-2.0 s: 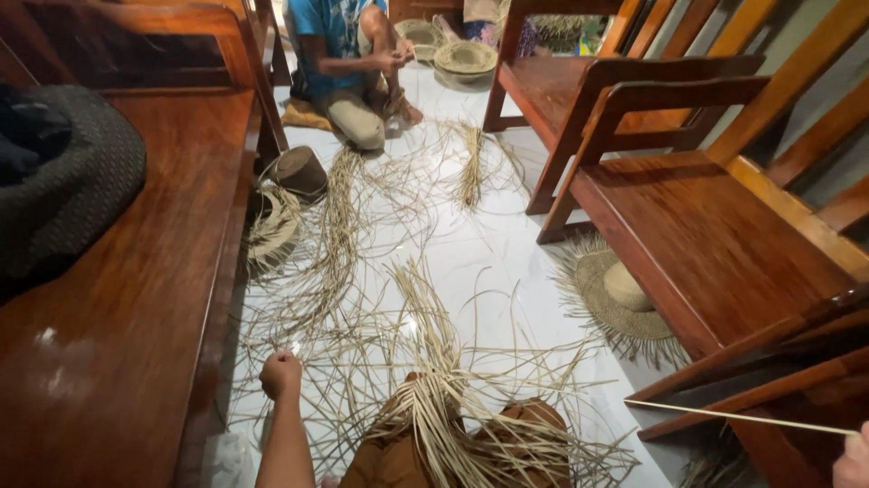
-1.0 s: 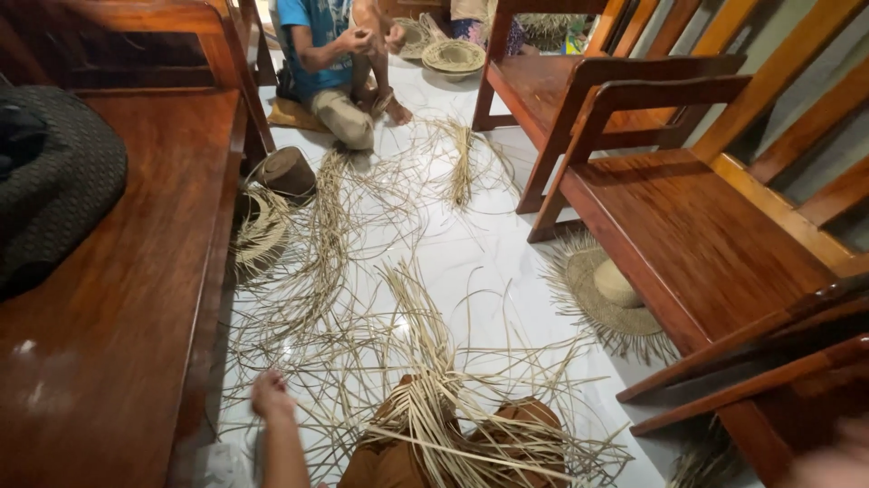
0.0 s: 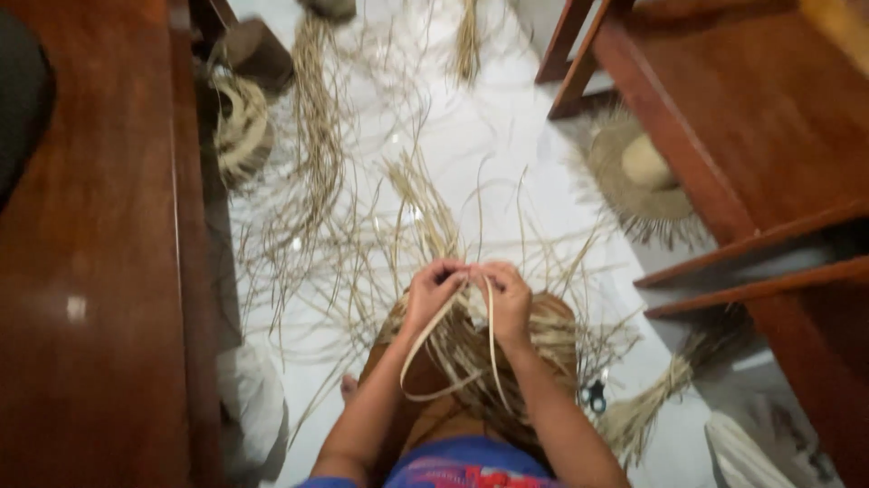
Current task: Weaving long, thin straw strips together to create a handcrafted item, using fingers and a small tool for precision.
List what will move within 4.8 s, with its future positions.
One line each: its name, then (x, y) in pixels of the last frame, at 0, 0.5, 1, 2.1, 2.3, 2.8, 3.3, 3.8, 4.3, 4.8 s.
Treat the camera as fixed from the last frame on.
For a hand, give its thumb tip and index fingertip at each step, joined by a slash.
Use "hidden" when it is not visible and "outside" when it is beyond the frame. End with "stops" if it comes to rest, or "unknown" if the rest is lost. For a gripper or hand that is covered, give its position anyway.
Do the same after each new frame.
partly woven straw piece: (455, 305) (455, 305) (455, 305) (426, 274) (430, 275) (427, 280) stops
single long straw strip: (441, 309) (455, 258) (398, 284) (430, 265) (432, 266) hidden hidden hidden hidden hidden
left hand: (466, 277)/(465, 270) (306, 310)/(305, 295) (244, 319)/(235, 303) (406, 274)/(407, 280) (407, 276)/(412, 279) (412, 280)/(415, 278) (414, 281)/(416, 280) (419, 281)/(423, 280) (415, 281)/(419, 279) (414, 285)/(418, 286)
right hand: (469, 274)/(476, 274) (589, 208)/(580, 221) (432, 280)/(433, 274) (517, 226)/(521, 232) (467, 225)/(463, 220) (418, 252)/(418, 252) (419, 256)/(419, 255) (434, 307)/(433, 305) (444, 256)/(450, 248) (436, 309)/(443, 320)

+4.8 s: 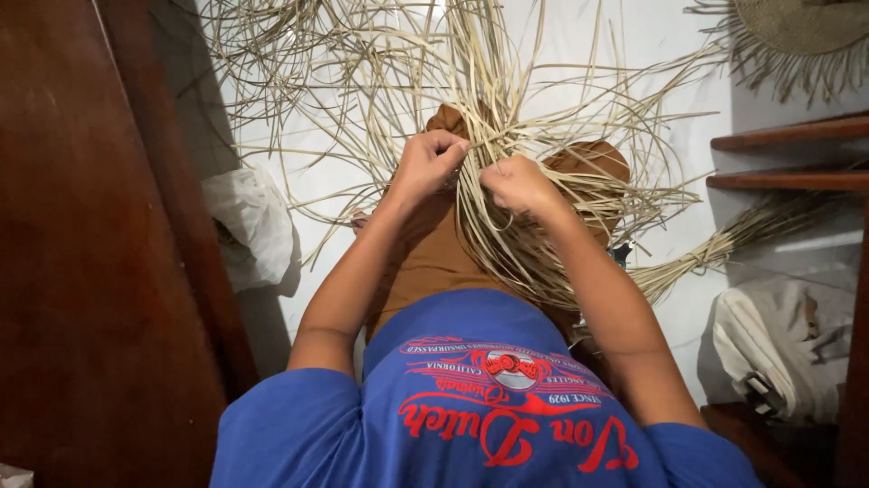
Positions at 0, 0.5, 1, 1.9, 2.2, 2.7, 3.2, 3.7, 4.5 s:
partly woven straw piece: (483, 149) (479, 145) (481, 145) (476, 147) (471, 155) (467, 153) (458, 160) (456, 159) (460, 167)
left hand: (463, 148)/(468, 150) (463, 148)/(467, 147) (462, 147)/(467, 147) (464, 151)/(466, 147) (461, 150)/(465, 145) (452, 153)/(456, 153) (456, 143)/(454, 153) (447, 160)/(449, 154) (456, 163)/(454, 164)
right hand: (484, 179)/(490, 194) (478, 175)/(483, 179) (492, 172)/(486, 176) (471, 182)/(481, 182) (476, 134)/(485, 160) (464, 121)/(472, 131) (457, 165)/(465, 160) (477, 133)/(499, 118) (454, 135)/(460, 149)

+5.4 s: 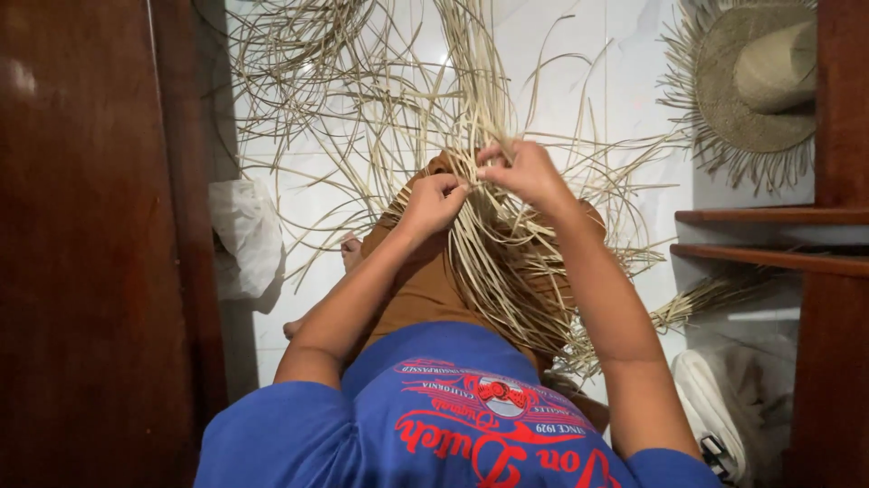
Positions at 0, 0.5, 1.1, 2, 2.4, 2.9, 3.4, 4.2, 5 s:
partly woven straw piece: (478, 190) (475, 194) (477, 194) (478, 197) (469, 200) (483, 195) (486, 197) (483, 186) (488, 212)
left hand: (469, 189)/(463, 200) (462, 195)/(456, 204) (470, 190)/(469, 195) (468, 194)/(465, 194) (473, 189)/(467, 196) (473, 190)/(467, 198) (484, 189)/(469, 202) (486, 172)/(473, 179) (483, 207)/(474, 216)
right hand: (480, 180)/(486, 168) (470, 192)/(482, 182) (484, 193)/(493, 195) (472, 183)/(481, 183) (476, 220)/(487, 209) (491, 219)/(508, 234) (497, 163)/(492, 185) (480, 220)/(491, 215) (476, 247)/(501, 206)

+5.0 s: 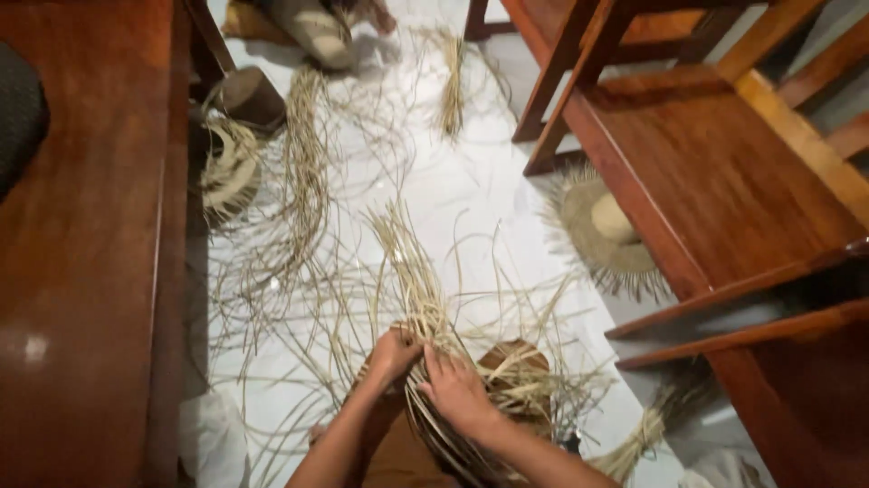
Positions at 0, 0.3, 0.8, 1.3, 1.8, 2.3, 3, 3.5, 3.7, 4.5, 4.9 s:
partly woven straw piece: (426, 350) (432, 355) (427, 357) (419, 341) (419, 327) stops
tied bundle of straw strips: (649, 428) (649, 428) (649, 428) (649, 428) (649, 428) (672, 430) (703, 415) (698, 400) (685, 396) (671, 397) (665, 397)
left hand: (420, 347)/(416, 356) (419, 337)/(414, 352) (306, 269)/(316, 286) (390, 329)/(390, 334) (387, 310)/(381, 306) (369, 300)/(371, 289) (589, 413)/(601, 399) (562, 454)/(580, 448) (611, 414)/(614, 403) (632, 416)/(636, 411) (617, 413)/(620, 408)
right hand: (421, 384)/(432, 343) (442, 402)/(429, 369) (449, 396)/(440, 361) (456, 409)/(458, 370) (627, 434)/(626, 445) (650, 427)/(650, 435) (683, 400)/(677, 396) (678, 384)/(676, 383) (671, 383)/(661, 379) (654, 386)/(651, 387) (650, 387)/(651, 387)

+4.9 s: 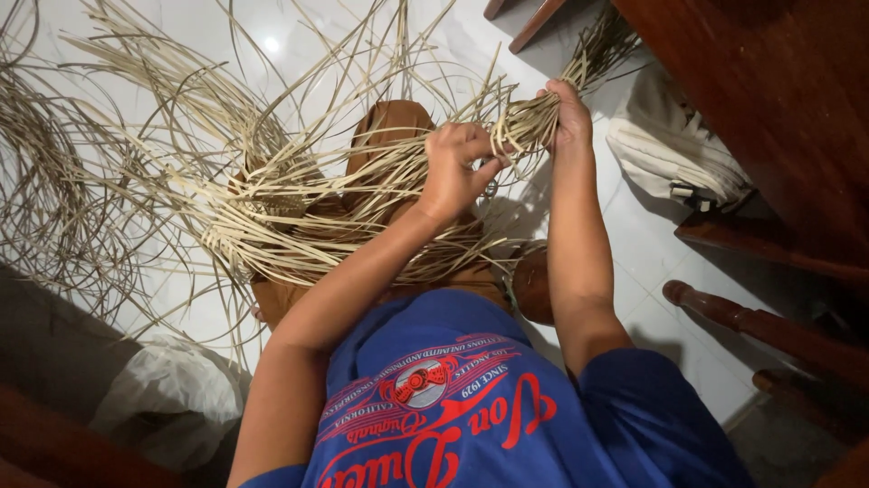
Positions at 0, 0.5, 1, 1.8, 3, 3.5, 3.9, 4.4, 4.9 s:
tied bundle of straw strips: (546, 108) (569, 103) (587, 113) (480, 165) stops
single long straw strip: (500, 152) (496, 155) (415, 169) (276, 193) (289, 208) (291, 202) (285, 190) (314, 131) (282, 202)
small teal-handled scissors: (483, 181) (483, 181) (483, 181) (483, 181) hidden (333, 259) (355, 206) (509, 76) (451, 142)
left hand: (503, 164)/(503, 157) (470, 165)/(471, 164) (6, 193)/(32, 202) (242, 222)/(245, 219) (285, 229)/(281, 218) (275, 230)/(272, 221) (231, 224)/(226, 217) (138, 239)/(137, 237) (287, 217)/(284, 210)
right hand: (555, 84)/(557, 84) (573, 88)/(574, 86) (582, 94)/(615, 80) (506, 137)/(515, 131) (277, 212)/(298, 233) (272, 199)/(298, 237) (317, 113)/(333, 167) outside/(519, 28) (284, 193)/(301, 224)

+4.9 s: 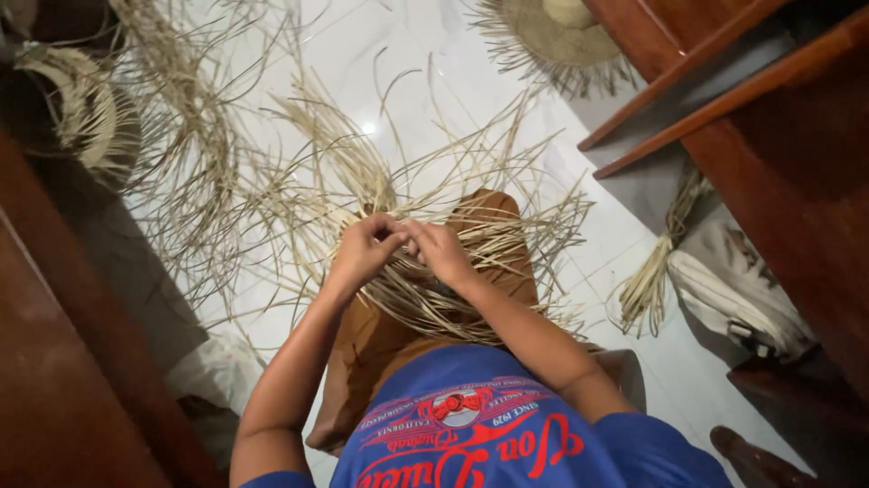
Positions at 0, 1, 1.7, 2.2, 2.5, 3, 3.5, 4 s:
single long straw strip: (405, 228) (422, 233) (444, 194) (426, 227) (431, 215) (437, 184) (422, 227) (431, 219)
small teal-handled scissors: (560, 220) (450, 285) (613, 216) (534, 242) (471, 263) (604, 217) (456, 282) (470, 271)
left hand: (406, 240)/(404, 235) (413, 247)/(413, 240) (275, 210)/(273, 212) (423, 238)/(423, 234) (405, 231)/(405, 225) (245, 207)/(247, 207) (419, 238)/(416, 232) (405, 231)/(406, 226)
right hand: (409, 221)/(409, 250) (425, 219)/(423, 257) (639, 167)/(625, 184) (429, 224)/(426, 245) (458, 192)/(459, 231) (634, 161)/(614, 173) (428, 219)/(425, 247) (461, 198)/(454, 237)

